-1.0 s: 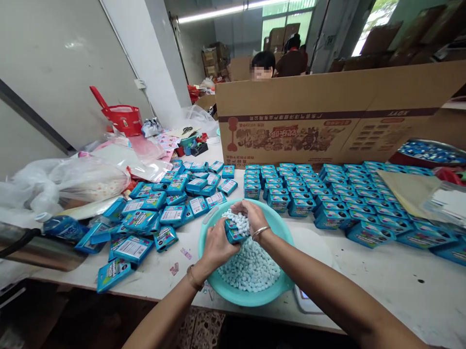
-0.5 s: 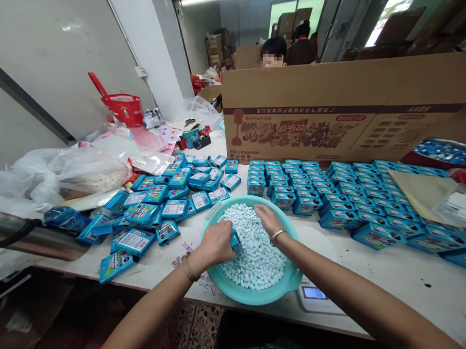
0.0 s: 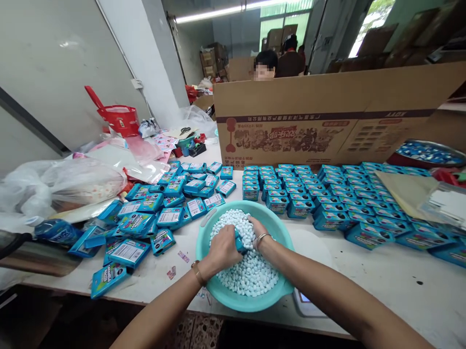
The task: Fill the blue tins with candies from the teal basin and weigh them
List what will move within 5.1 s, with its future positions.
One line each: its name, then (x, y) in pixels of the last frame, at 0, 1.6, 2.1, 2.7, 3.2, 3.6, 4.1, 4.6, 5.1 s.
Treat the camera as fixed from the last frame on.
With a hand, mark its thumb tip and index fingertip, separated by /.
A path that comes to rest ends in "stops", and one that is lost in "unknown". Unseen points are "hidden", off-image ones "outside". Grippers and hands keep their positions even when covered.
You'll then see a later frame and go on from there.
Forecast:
blue candy tin: (238, 238) (236, 249) (231, 233) (231, 228) (229, 228) (224, 228) (224, 232) (228, 241) (224, 231)
blue candy tin: (240, 246) (236, 256) (233, 244) (235, 239) (231, 240) (225, 242) (221, 247) (221, 256) (219, 246)
left hand: (236, 253)/(236, 233) (227, 258)/(235, 240) (233, 248)/(229, 226) (238, 243)/(225, 220) (237, 248)/(229, 223) (233, 251)/(222, 222) (228, 260)/(220, 224) (225, 264)/(228, 231) (222, 259)/(224, 224)
right hand: (245, 209)/(244, 216) (249, 224)/(252, 225) (246, 211)/(240, 216) (238, 202)/(235, 209) (232, 223)/(225, 219) (246, 219)/(240, 210) (251, 232)/(246, 227) (250, 272)/(243, 242) (248, 230)/(249, 232)

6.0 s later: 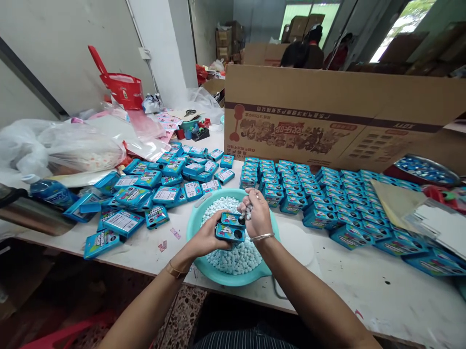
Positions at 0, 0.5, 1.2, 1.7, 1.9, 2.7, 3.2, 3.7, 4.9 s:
blue candy tin: (233, 220) (257, 204) (299, 231) (303, 240) stops
blue candy tin: (229, 233) (257, 221) (303, 244) (301, 270) (284, 306) (248, 302) (233, 292) (241, 301) (252, 280)
handful of white candies: (248, 208) (315, 212) (320, 224) (322, 233) (343, 244) (341, 227) (333, 226) (341, 226) (336, 226)
left hand: (233, 246)/(234, 215) (265, 234)/(259, 190) (309, 256)/(308, 236) (306, 276)/(303, 251) (286, 312)/(291, 290) (256, 305)/(248, 280) (242, 293)/(229, 265) (250, 306)/(245, 283) (255, 286)/(247, 260)
right hand: (251, 185)/(250, 191) (317, 190)/(318, 196) (310, 216)/(307, 221) (319, 216)/(317, 220) (339, 227)/(341, 230) (350, 207)/(342, 215) (344, 207)/(334, 214) (351, 208)/(344, 215) (345, 209)/(339, 216)

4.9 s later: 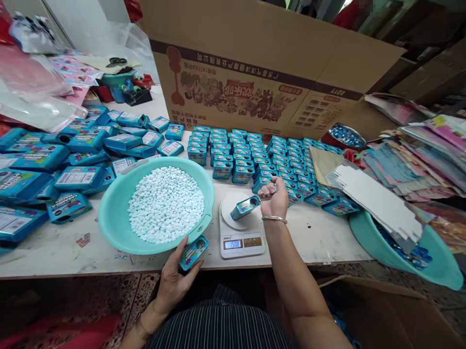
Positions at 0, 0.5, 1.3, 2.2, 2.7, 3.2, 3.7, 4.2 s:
blue candy tin: (245, 207) (245, 207) (245, 207) (246, 206) (290, 201) (285, 193) (289, 194) (294, 195)
handful of white candies: (271, 190) (273, 189) (268, 191) (291, 204) (331, 230) (339, 236) (343, 246) (284, 212)
left hand: (196, 258)/(186, 236) (181, 284)/(151, 266) (177, 275)/(139, 262) (247, 222)/(248, 181) (284, 206)/(297, 199) (308, 200)/(320, 198) (305, 207)/(318, 187) (204, 267)/(202, 235)
right hand: (279, 173)/(275, 180) (278, 171)/(273, 180) (275, 173)/(270, 181) (302, 186)/(297, 194) (349, 218)/(340, 225) (364, 228)/(341, 228) (361, 234)/(351, 243) (289, 201)/(287, 205)

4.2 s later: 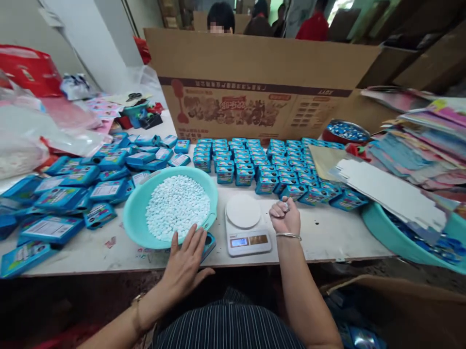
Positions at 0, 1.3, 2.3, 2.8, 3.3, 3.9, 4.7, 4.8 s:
blue candy tin: (208, 245) (248, 202) (245, 202) (245, 202) (245, 202) (245, 202) (250, 199) (252, 200)
handful of white candies: (283, 207) (280, 194) (268, 185) (263, 185) (260, 185) (295, 213) (278, 199) (273, 196)
left hand: (212, 263)/(208, 232) (243, 206)/(250, 181) (205, 225)/(192, 201) (211, 225)/(199, 201) (219, 222)/(209, 196) (232, 230)/(238, 224) (245, 200)/(252, 192) (248, 195)/(255, 184)
right hand: (288, 196)/(285, 199) (283, 181)/(280, 187) (273, 169)/(269, 178) (269, 169)/(265, 179) (264, 172)/(261, 179) (302, 205)/(300, 208) (278, 191)/(279, 192) (272, 187)/(275, 186)

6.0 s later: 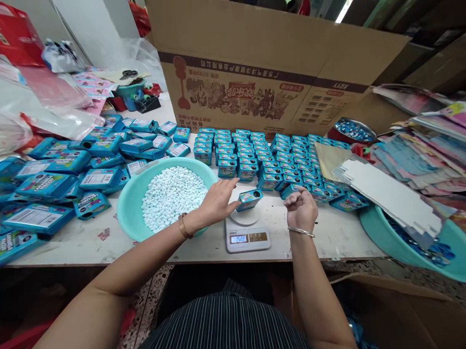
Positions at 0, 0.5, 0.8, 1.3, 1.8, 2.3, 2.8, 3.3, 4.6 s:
blue candy tin: (249, 200) (251, 198) (255, 198) (294, 192) hidden hidden hidden hidden (292, 198)
blue candy tin: (91, 205) (91, 205) (91, 205) (91, 205) (89, 206) (86, 207) (110, 242) (48, 257) (52, 221)
pair of blue candy tins: (102, 177) (102, 177) (102, 177) (102, 177) (102, 177) (102, 177) (94, 178) (102, 213) (122, 221)
left hand: (239, 202)/(240, 180) (250, 209)/(249, 180) (253, 203)/(255, 192) (300, 199)/(306, 187) (133, 164)/(123, 144) (116, 221)/(103, 205) (118, 262)/(117, 246) (61, 263)/(62, 246) (93, 236)/(130, 202)
right hand: (303, 188)/(300, 189) (256, 190)/(256, 185) (291, 196)/(290, 191) (325, 224)/(318, 221) unknown

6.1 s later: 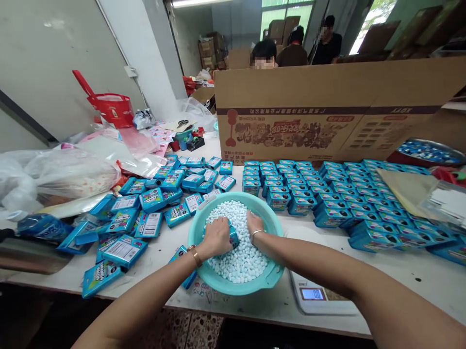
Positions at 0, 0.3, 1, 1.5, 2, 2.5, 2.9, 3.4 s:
pair of blue candy tins: (232, 237) (227, 226) (229, 223) (228, 224) (222, 226) (230, 229) (226, 219) (229, 223)
left hand: (228, 244)/(229, 227) (230, 238)/(224, 215) (233, 235)/(224, 212) (234, 234)/(222, 212) (227, 237)/(217, 217) (228, 238)/(227, 224) (232, 232)/(222, 210) (233, 235)/(223, 212)

